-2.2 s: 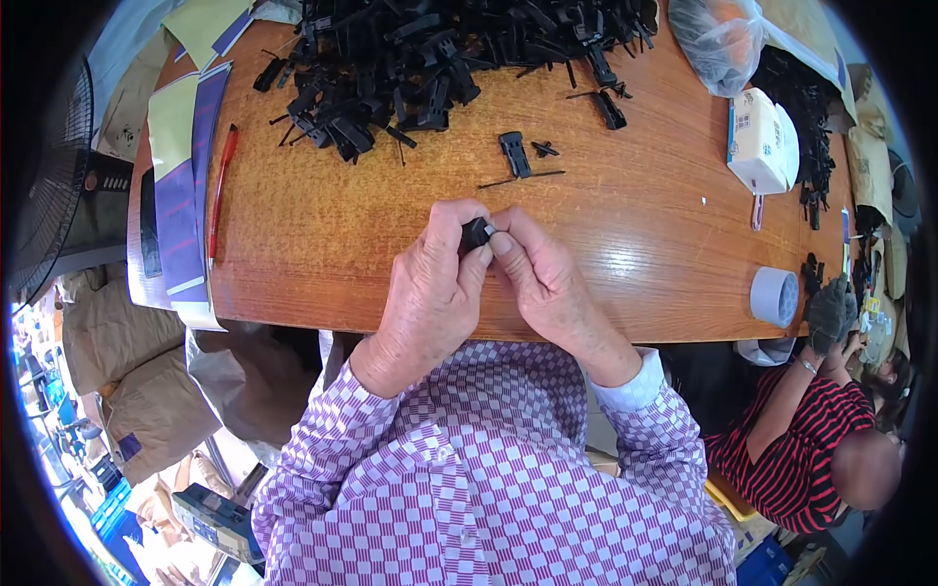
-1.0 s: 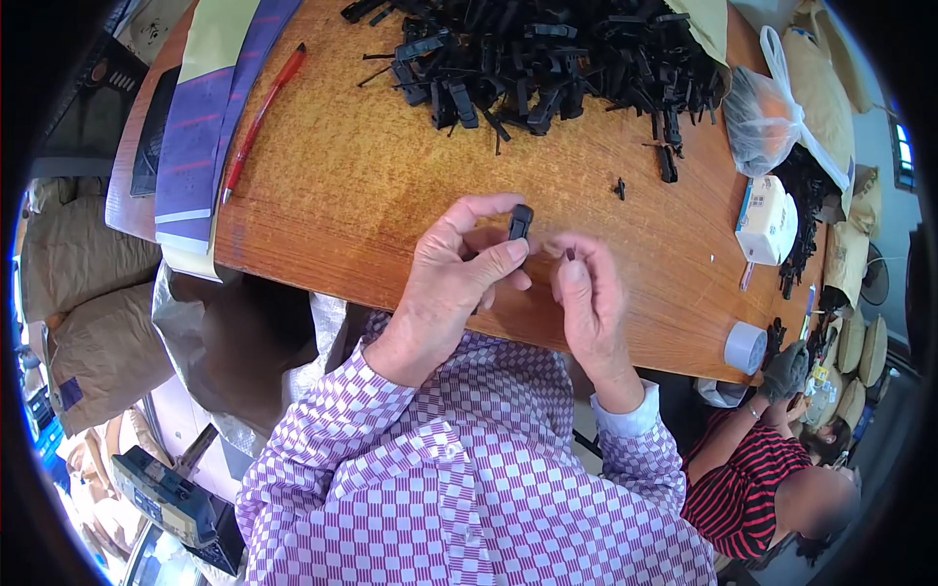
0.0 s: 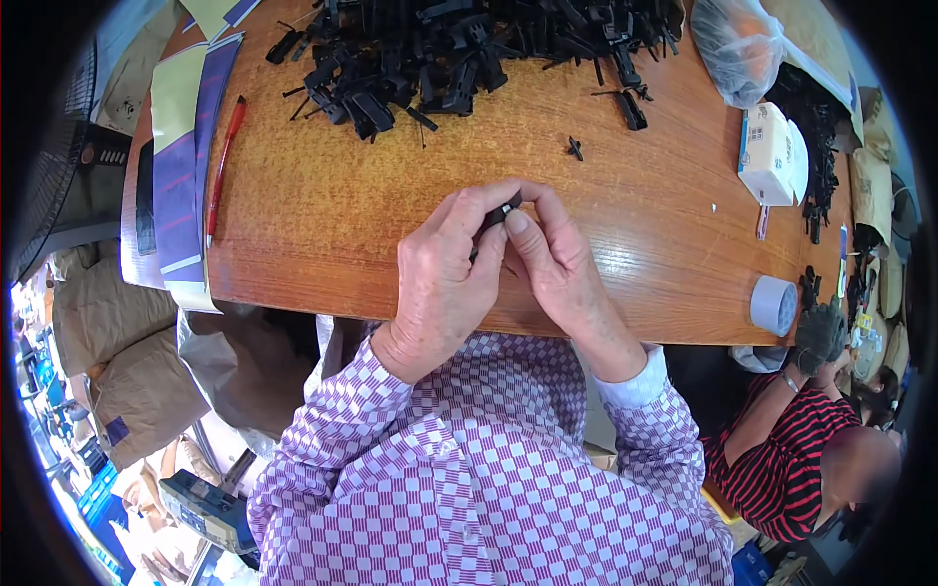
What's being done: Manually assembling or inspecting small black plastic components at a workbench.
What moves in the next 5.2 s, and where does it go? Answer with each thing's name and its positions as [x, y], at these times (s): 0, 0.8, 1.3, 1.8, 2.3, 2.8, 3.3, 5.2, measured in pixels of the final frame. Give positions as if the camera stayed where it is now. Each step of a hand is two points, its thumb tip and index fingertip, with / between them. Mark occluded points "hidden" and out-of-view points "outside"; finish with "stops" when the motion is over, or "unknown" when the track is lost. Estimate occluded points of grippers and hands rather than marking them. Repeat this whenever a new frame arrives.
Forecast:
black plastic clip: [438, 270] [410, 269] [437, 274] hidden hidden hidden hidden hidden
black plastic clip: [500, 214] [450, 244] [453, 240] [472, 241] [241, 345] hidden hidden hidden
black plastic clip: [632, 110] [632, 110] [632, 110] [632, 110] [632, 110] [481, 233] [438, 315] [455, 277]
small metal blade: [507, 209] [490, 201] [488, 228] [486, 239] hidden hidden hidden [490, 235]
left hand: [499, 224]/[511, 185] [458, 255]/[463, 195] [469, 266]/[465, 217] [478, 256]/[472, 221] [251, 336]/[240, 319] [384, 254]/[416, 229] [419, 309]/[466, 267] [453, 281]/[477, 236]
right hand: [508, 216]/[498, 188] [467, 235]/[471, 217] [489, 245]/[476, 248] [490, 246]/[483, 252] [623, 129]/[642, 116] [508, 243]/[505, 207] [473, 311]/[447, 289] [469, 267]/[456, 249]

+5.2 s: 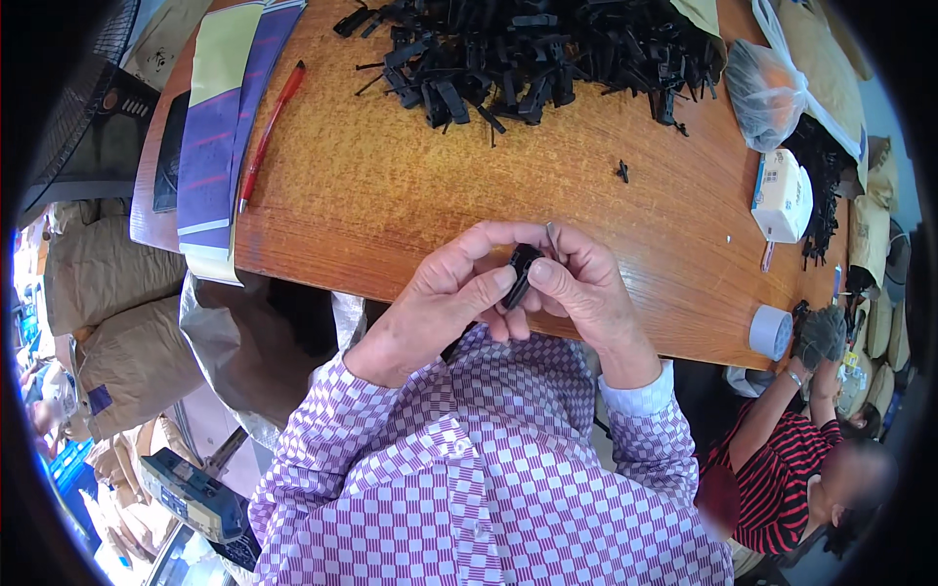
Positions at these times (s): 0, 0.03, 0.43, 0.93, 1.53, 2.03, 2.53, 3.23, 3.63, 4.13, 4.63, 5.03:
black plastic clip: [519, 274] [519, 273] [533, 254] [563, 254] [544, 351] [448, 368] hidden hidden hidden hidden hidden hidden
black plastic clip: hidden hidden hidden hidden hidden hidden hidden hidden hidden [567, 113] [579, 259] [588, 300]
small metal blade: [553, 239] [552, 239] [552, 257] [563, 255] [685, 126] [514, 207] hidden hidden hidden hidden hidden hidden
left hand: [518, 277]/[538, 239] [522, 281]/[540, 240] [532, 273]/[549, 226] [553, 267]/[577, 228] [533, 342]/[547, 340] [455, 338]/[469, 332] [264, 345]/[280, 334] [363, 333]/[363, 323] [374, 336]/[371, 325] [403, 302]/[399, 278] [551, 278]/[566, 244] [579, 318]/[572, 289]
right hand: [533, 266]/[516, 248] [534, 265]/[518, 247] [565, 259]/[531, 240] [575, 256]/[550, 223] [676, 132]/[686, 128] [514, 215]/[527, 204] [413, 245]/[409, 202] [472, 242]/[477, 225] [446, 137]/[469, 99] [566, 123]/[565, 118] [600, 237]/[580, 231] [606, 281]/[577, 257]

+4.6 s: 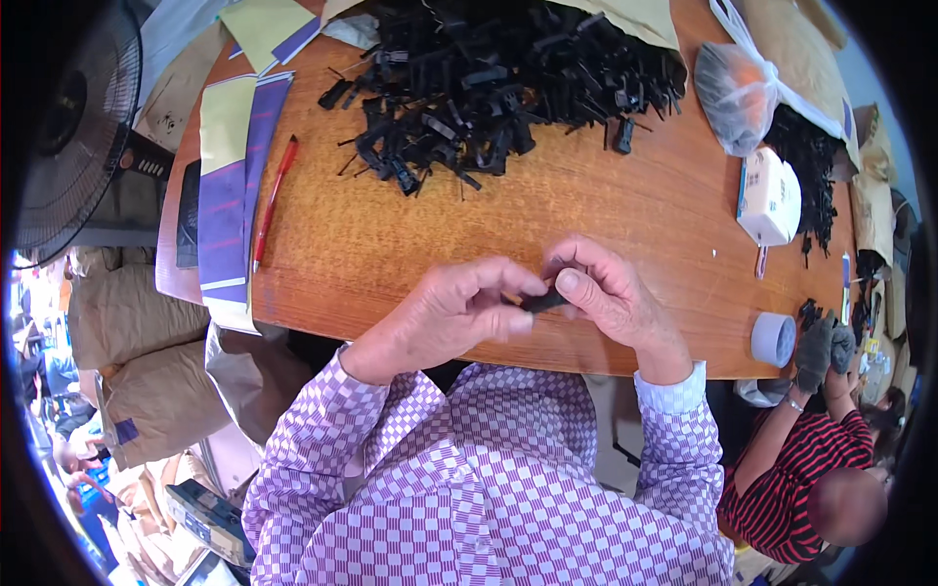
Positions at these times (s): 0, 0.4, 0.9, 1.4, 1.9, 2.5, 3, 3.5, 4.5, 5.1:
black plastic clip: [545, 299] [556, 336] [499, 287] [481, 264] [478, 271] [501, 305] [457, 290] [430, 315] [440, 323] [439, 323]
black plastic clip: hidden hidden hidden hidden hidden hidden hidden [486, 160] [467, 265] [440, 279]
small metal blade: hidden hidden [507, 298] [526, 287] [545, 276] [524, 287] [468, 284] [486, 283] [522, 281] [450, 282]
left hand: [521, 319]/[534, 286] [548, 354]/[543, 327] [498, 310]/[506, 270] [472, 297]/[481, 264] [472, 278]/[472, 238] [503, 326]/[514, 276] [465, 303]/[460, 274] [420, 262]/[439, 286] [458, 262]/[470, 234] [454, 293]/[443, 260]
right hand: [560, 278]/[547, 273] [568, 318]/[544, 297] [515, 300]/[505, 275] [485, 285]/[477, 266] [525, 291]/[518, 273] [508, 307]/[506, 310] [469, 293]/[467, 298] [484, 194]/[503, 188] [513, 288]/[517, 290] [458, 289]/[456, 282]

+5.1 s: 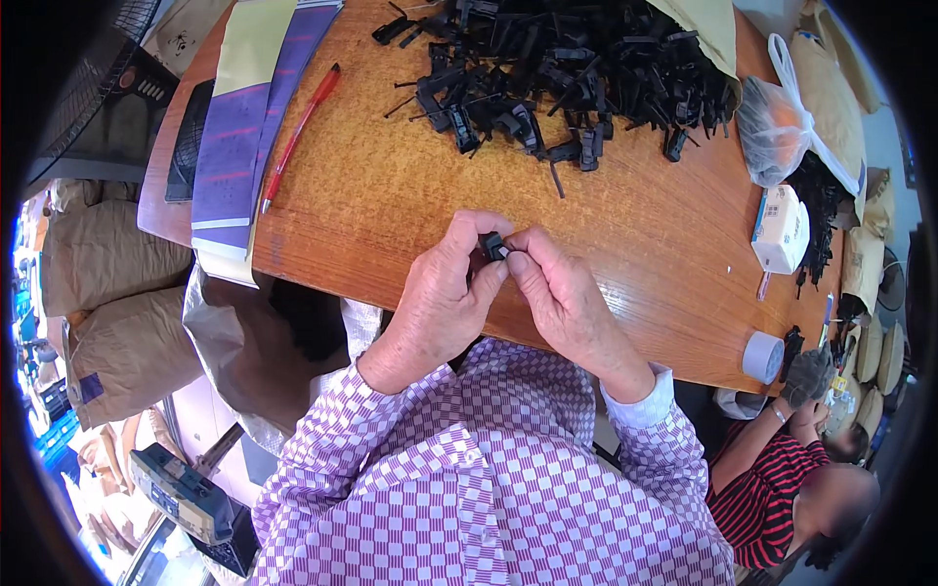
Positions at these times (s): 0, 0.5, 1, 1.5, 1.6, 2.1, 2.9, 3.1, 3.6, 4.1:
black plastic clip: [492, 246] [512, 232] [538, 274] [496, 252] [494, 249] [451, 273] hidden hidden hidden hidden
black plastic clip: [564, 151] [564, 151] [564, 151] [564, 151] [564, 151] [564, 151] [516, 228] [501, 239] [494, 234] [515, 216]
small metal blade: [504, 252] [538, 248] [573, 245] [512, 251] [504, 250] [519, 253] [543, 259] [526, 269] [497, 245] hidden
left hand: [503, 264]/[501, 227] [515, 236]/[521, 204] [535, 267]/[557, 239] [500, 267]/[509, 226] [498, 264]/[505, 222] [442, 281]/[450, 251] [491, 219]/[518, 206] [482, 229]/[502, 206] [489, 253]/[492, 217] [505, 245]/[520, 215]
right hand: [513, 261]/[508, 252] [551, 241]/[538, 235] [552, 267]/[536, 246] [527, 252]/[499, 237] [517, 249]/[493, 231] [486, 262]/[479, 220] [533, 269]/[540, 273] [520, 279]/[523, 278] [506, 252]/[496, 229] [517, 243]/[511, 209]

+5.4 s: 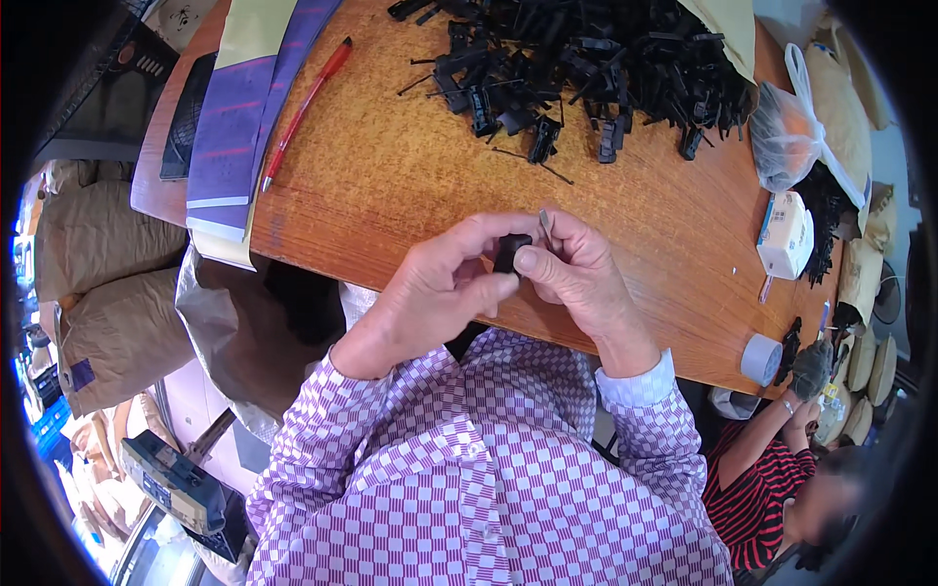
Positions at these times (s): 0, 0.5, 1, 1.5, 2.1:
black plastic clip: [511, 253] [504, 243] [472, 233] [459, 293] [468, 263]
black plastic clip: [544, 139] [544, 139] [544, 139] [510, 201] [511, 230]
small metal blade: [545, 226] [526, 249] [536, 240] [545, 231] [540, 271]
left hand: [514, 280]/[531, 231] [517, 268]/[522, 230] [505, 245]/[496, 226] [503, 226]/[502, 193] [522, 259]/[506, 197]
right hand: [519, 253]/[519, 247] [534, 254]/[518, 257] [537, 231]/[540, 216] [535, 250]/[540, 247] [531, 277]/[532, 266]

